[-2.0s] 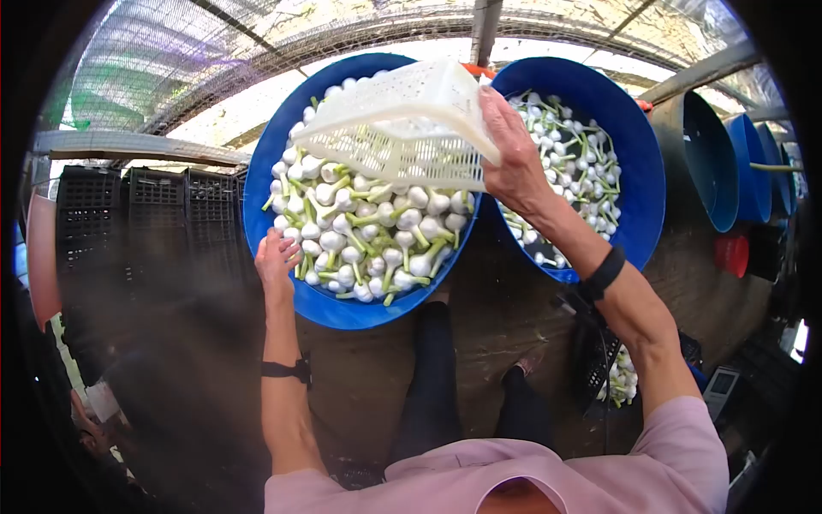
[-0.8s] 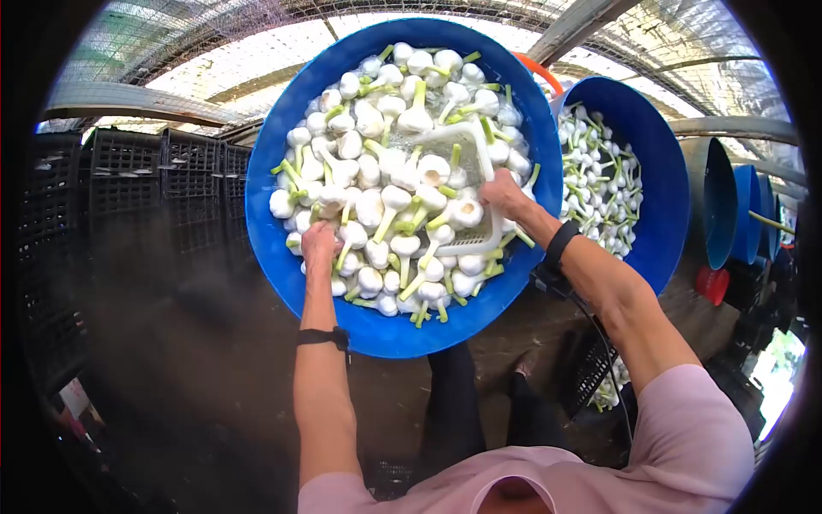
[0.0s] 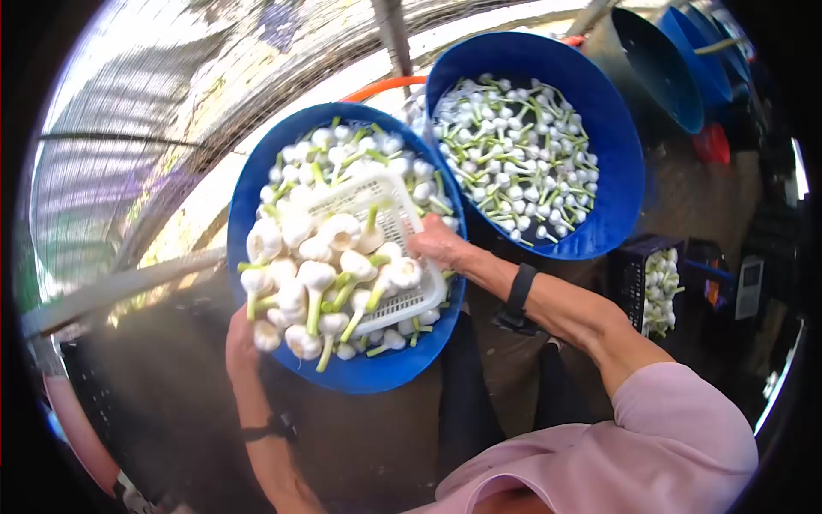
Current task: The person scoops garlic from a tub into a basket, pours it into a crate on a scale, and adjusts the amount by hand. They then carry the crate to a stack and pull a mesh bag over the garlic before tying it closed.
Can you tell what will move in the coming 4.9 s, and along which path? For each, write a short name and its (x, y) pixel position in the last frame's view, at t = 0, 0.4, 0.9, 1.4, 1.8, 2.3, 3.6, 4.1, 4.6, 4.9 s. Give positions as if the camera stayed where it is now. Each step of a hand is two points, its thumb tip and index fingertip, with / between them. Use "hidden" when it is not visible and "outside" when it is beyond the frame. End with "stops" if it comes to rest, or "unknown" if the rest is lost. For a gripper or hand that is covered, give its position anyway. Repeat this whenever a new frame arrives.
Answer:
white plastic basket: (353, 257) (582, 285) (722, 319) (732, 314) (721, 331) (692, 343) (650, 320) (660, 321) (665, 325) (658, 330)
left hand: (256, 298)/(268, 294) (444, 278)/(430, 270) (718, 262)/(707, 274) (708, 253)/(698, 267) (683, 255)/(672, 258) (700, 322)/(684, 317) (656, 359)/(638, 345) (666, 357)/(651, 345) (674, 361)/(656, 344) (667, 361)/(651, 343)
right hand: (412, 248)/(403, 241) (651, 317)/(627, 311) (722, 355)/(722, 345) (726, 343)/(737, 333) (722, 363)/(723, 358) (691, 380)/(690, 373) (737, 303)/(748, 297) (743, 308)/(751, 319) (716, 311)/(720, 304) (678, 309)/(683, 301)

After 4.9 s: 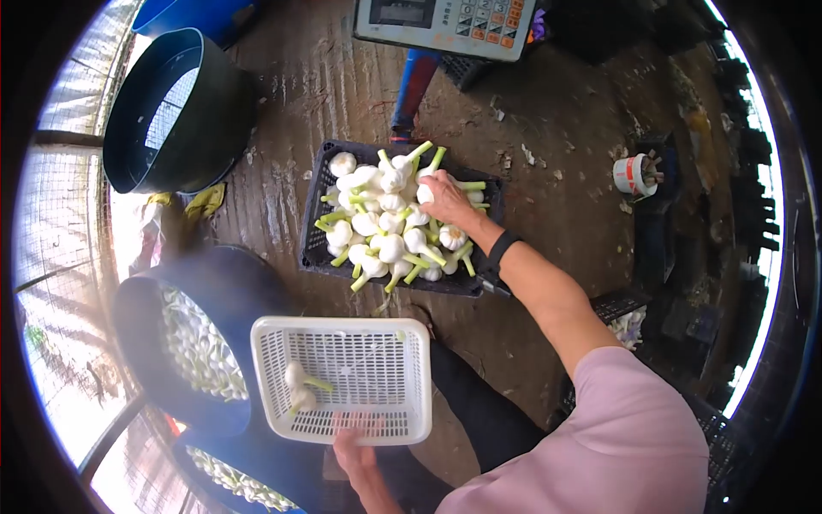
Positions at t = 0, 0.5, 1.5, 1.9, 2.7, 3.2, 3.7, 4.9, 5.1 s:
white plastic basket: (342, 380) (368, 329) (357, 325) (338, 343) (310, 375) (333, 342) (321, 339) (321, 369) (323, 371)
garlic bulb with green stem: hidden hidden (353, 289) (347, 329) (308, 359) (321, 333) (337, 304) (329, 336) (332, 338)
garlic bulb with green stem: hidden hidden hidden hidden hidden (338, 307) (340, 361) (330, 370) (331, 372)
left hand: (354, 431)/(343, 405) (362, 391)/(350, 365) (354, 387)/(340, 357) (348, 398)/(333, 365) (331, 425)/(316, 399) (339, 396)/(325, 367) (332, 397)/(322, 365) (339, 421)/(325, 397) (340, 422)/(326, 398)
right hand: (423, 207)/(422, 182) (396, 198)/(395, 167) (396, 285)/(374, 249) (473, 211)/(470, 210) (405, 223)/(401, 203) (357, 277)/(349, 259) (449, 248)/(449, 244) (406, 215)/(408, 203) (382, 236)/(386, 232)

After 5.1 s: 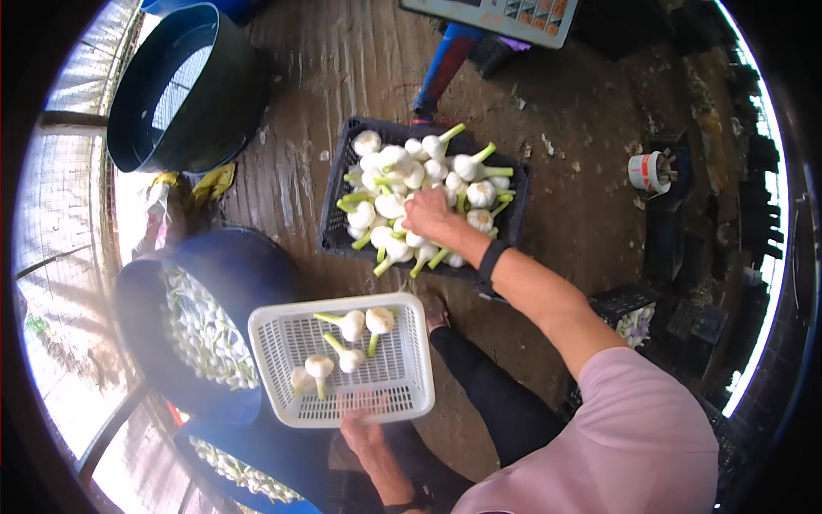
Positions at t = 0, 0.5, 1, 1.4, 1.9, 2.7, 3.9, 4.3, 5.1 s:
white plastic basket: (342, 360) (347, 343) (357, 333) (343, 340) (252, 455) hidden hidden hidden hidden
garlic bulb with green stem: (352, 325) (362, 307) (376, 296) (357, 303) hidden hidden hidden hidden hidden
garlic bulb with green stem: (351, 361) (356, 343) (354, 344) (353, 345) hidden hidden hidden hidden hidden
garlic bulb with green stem: hidden (356, 252) (363, 337) (322, 323) hidden hidden hidden hidden hidden
left hand: (360, 414)/(344, 388) (358, 401)/(344, 370) (365, 393)/(351, 359) (358, 403)/(341, 379) (285, 483)/(285, 464) (335, 421)/(330, 411) (409, 173)/(412, 171) (400, 201)/(403, 191) (367, 156)/(354, 152)
right hand: (408, 219)/(412, 215) (391, 271)/(405, 270) (397, 351)/(410, 344) (430, 310)/(427, 306) (464, 298)/(469, 297) (385, 217)/(376, 199) (491, 253)/(501, 237) (459, 151)/(454, 139) (420, 138)/(440, 136)

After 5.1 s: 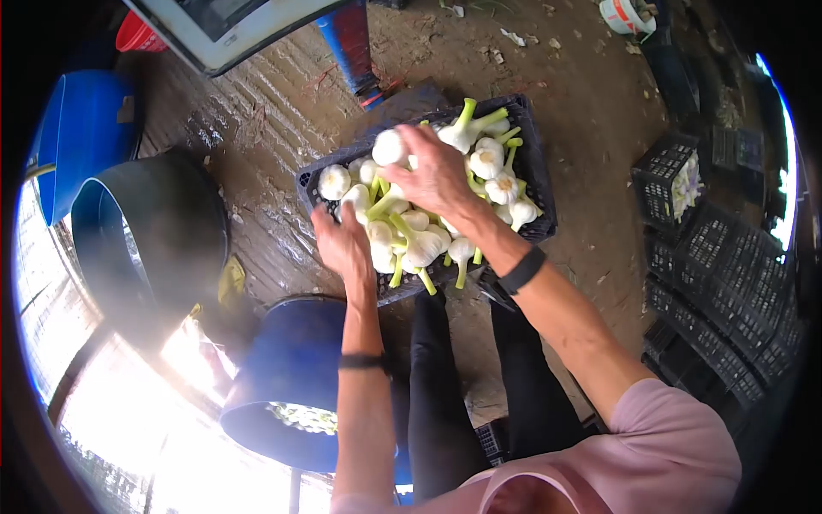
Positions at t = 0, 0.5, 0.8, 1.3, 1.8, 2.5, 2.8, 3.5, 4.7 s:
left hand: (342, 207)/(326, 209) (352, 174)/(319, 188) (349, 195)/(324, 218) (352, 184)/(310, 175) (341, 248)/(332, 249) (434, 254)/(408, 244) (432, 249)/(407, 242) (399, 280)/(398, 280) (394, 242)/(365, 222)
right hand: (384, 167)/(404, 148) (434, 208)/(449, 175) (391, 176)/(398, 131) (468, 172)/(465, 159) (491, 125)/(503, 142) (519, 144)/(515, 143) (521, 167)/(529, 179) (425, 128)/(427, 138) (462, 254)/(436, 236)

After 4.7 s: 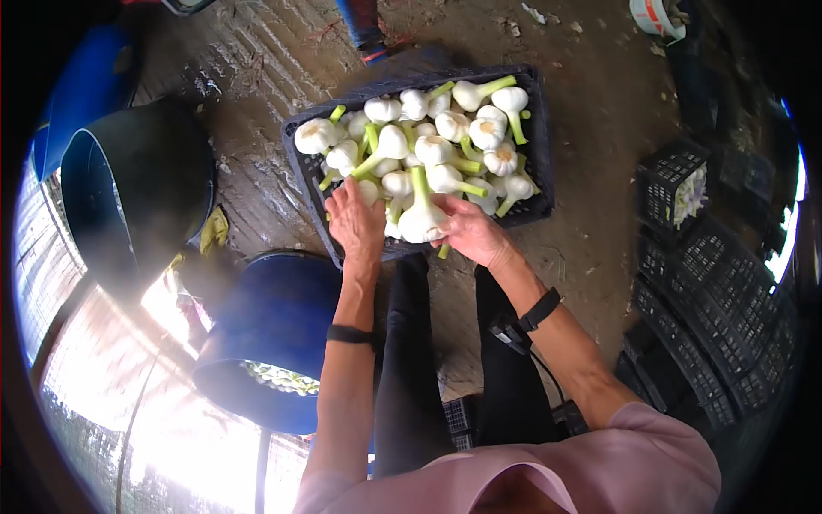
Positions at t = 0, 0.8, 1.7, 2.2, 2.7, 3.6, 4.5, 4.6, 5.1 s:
dark purple plastic crate: (417, 162) (417, 162) (417, 162) (417, 162) (417, 162) (430, 160) (692, 181) (709, 187) (732, 213)
left hand: (378, 201)/(350, 178) (330, 271)/(323, 256) (378, 189)/(380, 176) (398, 218)/(404, 182) (425, 139)/(421, 105) (305, 180)/(317, 183) (731, 127)/(714, 127) (748, 134)/(739, 135) (761, 172)/(759, 172)
right hand: (448, 221)/(423, 200) (358, 223)/(342, 217) (527, 207)/(516, 193) (416, 112)/(414, 110) (607, 199)/(615, 189) (528, 138)/(532, 138) (699, 225)/(691, 223) (704, 241)/(698, 240) (714, 283)/(713, 282)

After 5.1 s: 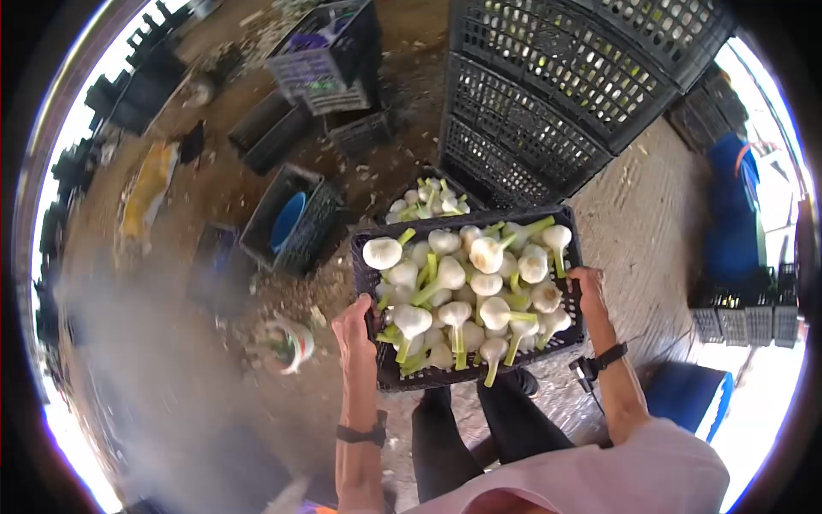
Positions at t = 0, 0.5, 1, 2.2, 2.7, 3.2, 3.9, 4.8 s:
dark purple plastic crate: (467, 296) (493, 255) (502, 259) (500, 279) (497, 253) (466, 261) (466, 258) (496, 254)
left hand: (366, 299)/(374, 307) (401, 205)/(401, 217) (393, 196)/(385, 207) (402, 193)/(385, 200) (376, 202)/(381, 216) (377, 252)/(369, 254) (377, 245)/(373, 245) (453, 202)/(452, 167)
right hand: (572, 274)/(571, 280) (578, 293)/(575, 300) (569, 298)/(567, 302) (573, 296)/(574, 298) (572, 296)/(574, 301) (579, 292)/(584, 306) (572, 302)/(578, 312) (579, 276)/(574, 275)

